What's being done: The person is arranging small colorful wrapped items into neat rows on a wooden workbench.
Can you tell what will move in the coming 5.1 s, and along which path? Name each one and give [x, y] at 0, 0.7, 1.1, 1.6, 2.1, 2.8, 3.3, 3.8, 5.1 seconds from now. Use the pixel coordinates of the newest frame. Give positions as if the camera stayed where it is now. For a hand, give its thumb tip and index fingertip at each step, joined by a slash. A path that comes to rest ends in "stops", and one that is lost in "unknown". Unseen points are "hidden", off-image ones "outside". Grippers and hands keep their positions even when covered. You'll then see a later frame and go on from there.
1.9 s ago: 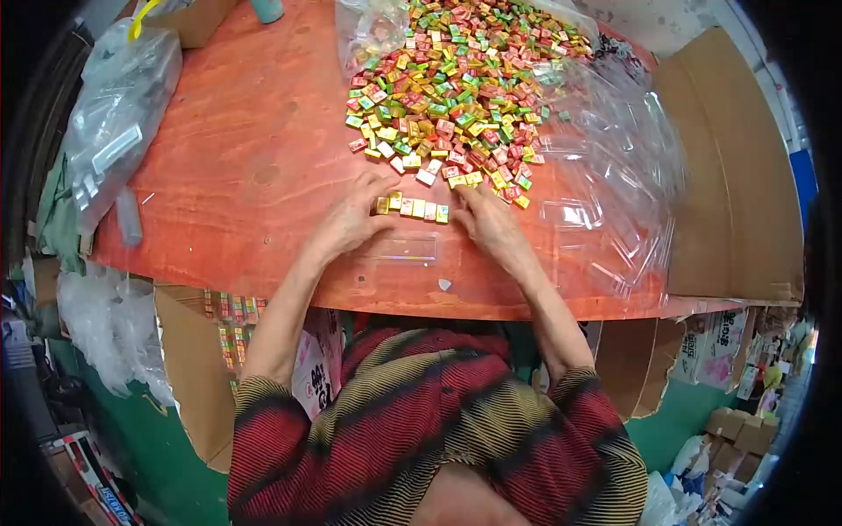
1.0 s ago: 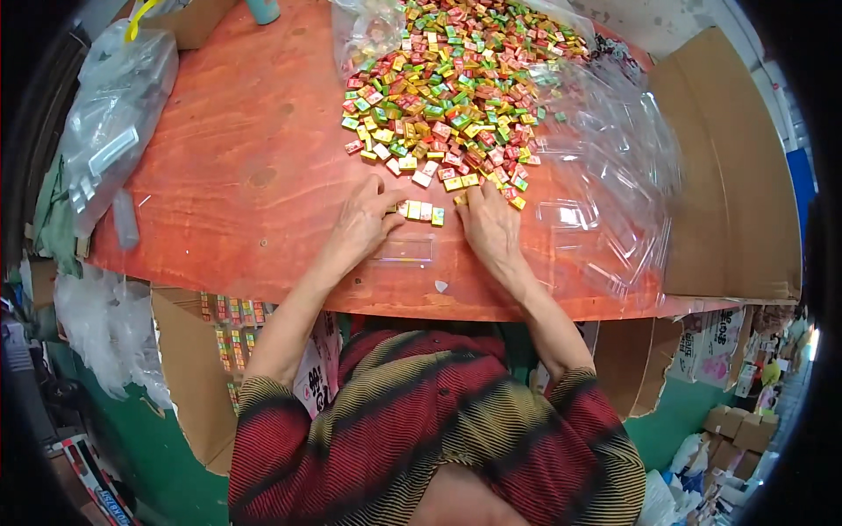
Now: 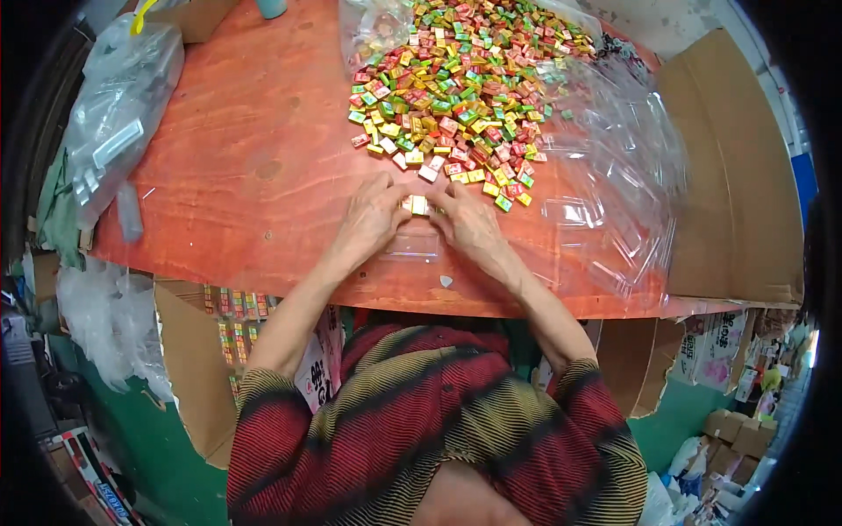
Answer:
row of colorful wrapped candies: [416, 205] [386, 247] [347, 244] [317, 222] stops
clear plastic tray: [403, 247] [386, 247] [347, 244] [317, 222] stops
left hand: [410, 215]/[413, 191] [375, 269]/[371, 232] [386, 280]/[378, 234] [348, 234]/[340, 203] [455, 208]/[464, 186] [433, 219]/[431, 191] [430, 215]/[438, 191] [409, 190]/[413, 172] [403, 213]/[406, 200]
right hand: [435, 214]/[435, 202] [404, 279]/[408, 241] [386, 292]/[390, 242] [444, 278]/[447, 245] [484, 216]/[476, 198] [458, 209]/[456, 196] [446, 211]/[448, 197] [442, 202]/[439, 181] [435, 209]/[436, 201]

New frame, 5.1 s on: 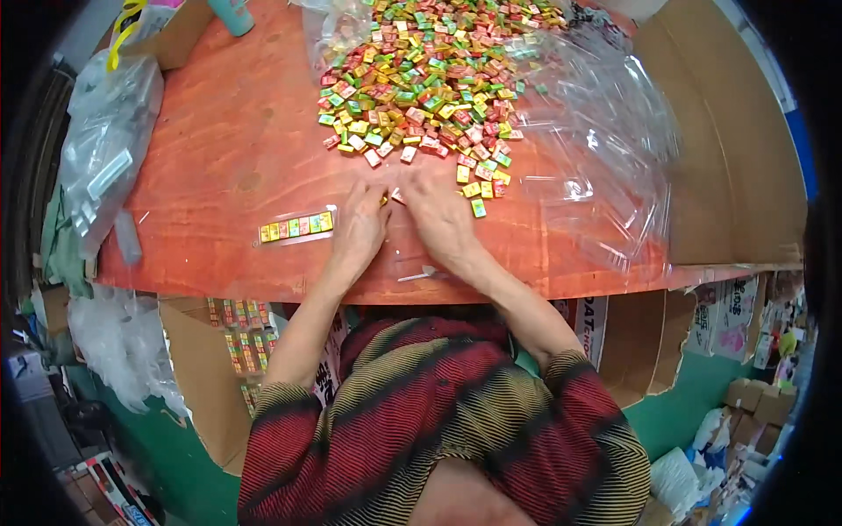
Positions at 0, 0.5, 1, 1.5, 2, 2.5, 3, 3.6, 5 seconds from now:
row of colorful wrapped candies: hidden [403, 199] [421, 193] [427, 197] [437, 197] [440, 199] [441, 200] [443, 200] [450, 205]
left hand: [386, 208]/[387, 194] [400, 216]/[397, 183] [423, 208]/[423, 179] [429, 213]/[430, 186] [434, 212]/[435, 188] [436, 212]/[437, 190] [438, 214]/[436, 194] [440, 215]/[438, 193] [440, 219]/[443, 198]
right hand: [415, 201]/[415, 192] [448, 200]/[446, 187] [440, 205]/[438, 193] [453, 201]/[456, 182] [485, 202]/[481, 183] [493, 201]/[488, 190] [503, 210]/[498, 195] [488, 224]/[488, 197] [469, 216]/[465, 198]

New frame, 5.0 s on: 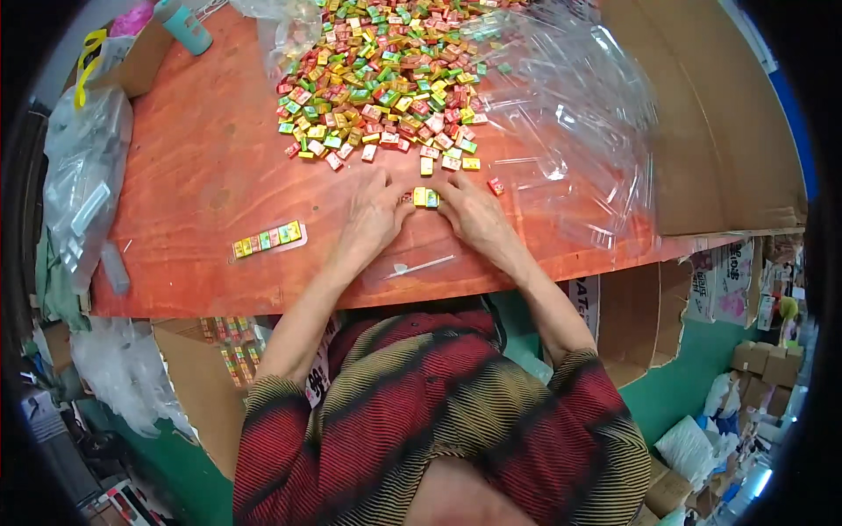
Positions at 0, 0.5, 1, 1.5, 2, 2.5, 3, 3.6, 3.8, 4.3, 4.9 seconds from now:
row of colorful wrapped candies: [418, 197] [411, 257] [401, 256] [322, 271] [252, 246] stops
clear plastic tray: [413, 259] [411, 258] [401, 257] [321, 272] [252, 247] stops
clear plastic tray: hidden hidden hidden hidden hidden [497, 227] [488, 229] [388, 255] [390, 250] [377, 243] [358, 258]
clear plastic tray: hidden hidden hidden hidden [532, 177] [532, 177] [544, 188] [479, 228] [477, 230] [437, 248] [437, 248]
left hand: [413, 212]/[413, 191] [406, 284]/[398, 255] [405, 298]/[391, 255] [366, 285]/[332, 242] [272, 253]/[252, 218] [475, 260]/[482, 228] [473, 265]/[486, 242] [383, 280]/[402, 264] [392, 272]/[398, 250] [382, 242]/[381, 218] [405, 182]/[402, 159]
right hand: [442, 206]/[436, 189] [446, 271]/[441, 245] [428, 314]/[439, 252] [377, 306]/[357, 261] [490, 237]/[482, 214] [499, 256]/[498, 228] [542, 211]/[539, 192] [480, 254]/[477, 237] [504, 227]/[504, 207] [513, 184]/[509, 164] [446, 186]/[446, 165]

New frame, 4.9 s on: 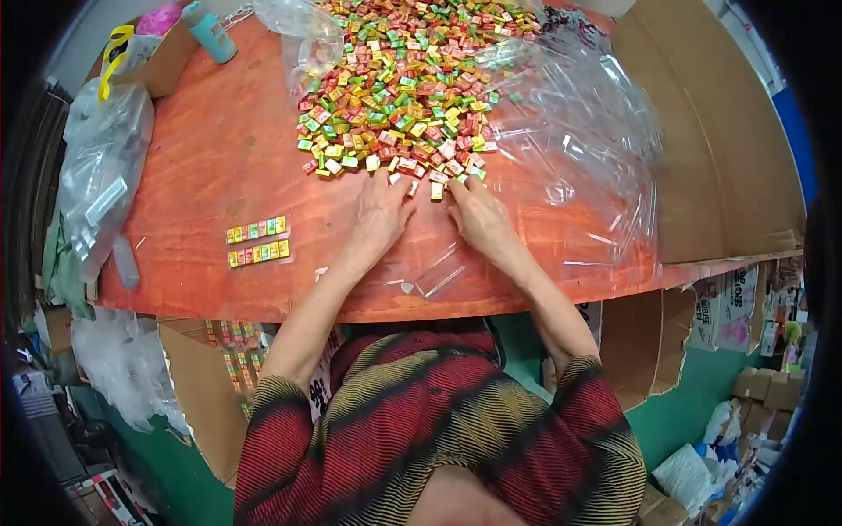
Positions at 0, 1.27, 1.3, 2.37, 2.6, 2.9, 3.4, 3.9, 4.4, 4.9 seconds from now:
left hand: [414, 206]/[412, 183] [425, 220]/[424, 192] [426, 220]/[425, 193] [374, 196]/[367, 173] [382, 188]/[376, 168] [383, 190]/[377, 180] [362, 187]/[350, 189] [374, 214]/[367, 188] [414, 225]/[410, 187] [419, 225]/[424, 194]
right hand: [454, 211]/[455, 191] [435, 217]/[437, 195] [437, 215]/[440, 196] [462, 212]/[464, 190] [465, 212]/[467, 191] [468, 211]/[471, 195] [461, 217]/[463, 197] [384, 200]/[385, 195] [440, 221]/[437, 194] [452, 222]/[447, 193]

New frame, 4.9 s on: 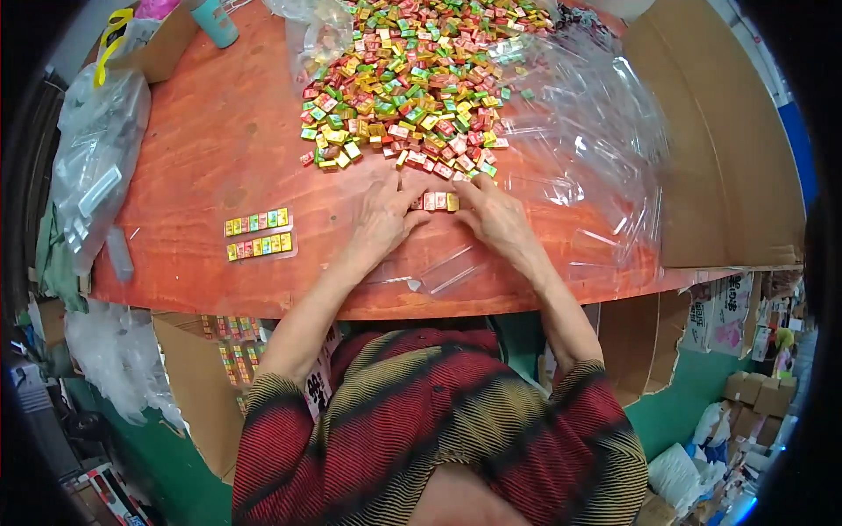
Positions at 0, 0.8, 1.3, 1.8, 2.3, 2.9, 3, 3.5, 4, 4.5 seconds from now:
row of colorful wrapped candies: [430, 201] [428, 201] [425, 203] [411, 205] [416, 207] [376, 260] [370, 268] [362, 271] [338, 278] [285, 264]
clear plastic tray: [372, 272] [372, 272] [372, 272] [372, 272] [372, 272] [372, 272] [368, 270] [360, 272] [336, 280] [286, 265]
left hand: [425, 219]/[432, 188] [423, 217]/[423, 192] [420, 217]/[421, 193] [409, 220]/[409, 196] [412, 221]/[416, 193] [374, 272]/[371, 246] [367, 284]/[361, 254] [373, 301]/[353, 260] [370, 301]/[345, 260] [290, 262]/[266, 229]
right hand: [459, 217]/[455, 188] [487, 209]/[496, 200] [493, 169]/[495, 165] [428, 205]/[433, 192] [437, 228]/[434, 201] [401, 269]/[392, 247] [398, 275]/[389, 254] [395, 303]/[384, 259] [369, 326]/[354, 271] [473, 283]/[470, 244]

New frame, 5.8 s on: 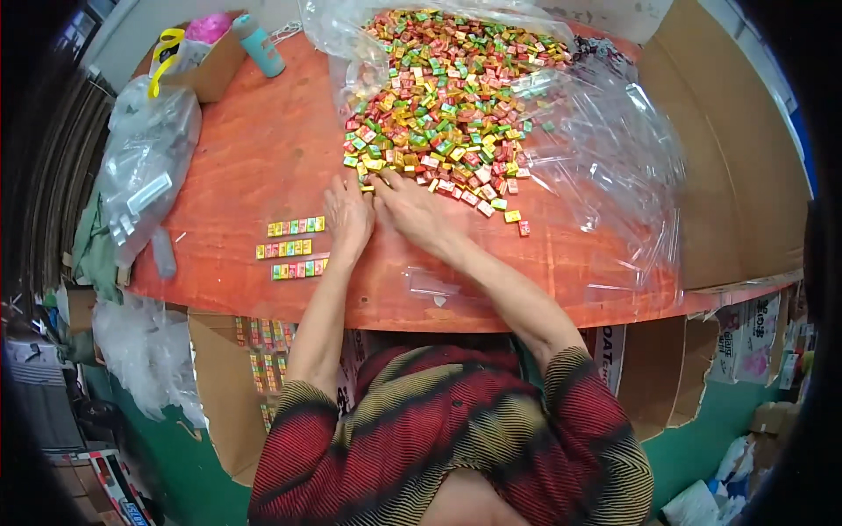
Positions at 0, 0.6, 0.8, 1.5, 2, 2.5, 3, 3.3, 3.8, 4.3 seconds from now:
small bunch of wrapped candies: [368, 185] [429, 219] [430, 218] [418, 223] [415, 226] [404, 228] [415, 227] [430, 227] stops
left hand: [368, 195]/[356, 173] [436, 228]/[423, 205] [431, 234]/[423, 211] [414, 234]/[406, 221] [415, 238]/[409, 222] [406, 239]/[401, 223] [414, 240]/[409, 223] [408, 208]/[398, 188] [410, 232]/[404, 211] [432, 240]/[432, 217]
right hand: [394, 204]/[383, 184] [468, 227]/[467, 217] [454, 233]/[452, 220] [442, 225]/[439, 212] [441, 226]/[436, 217] [423, 227]/[424, 221] [448, 230]/[445, 213] [461, 238]/[459, 217] [446, 243]/[438, 214] [450, 240]/[446, 224]

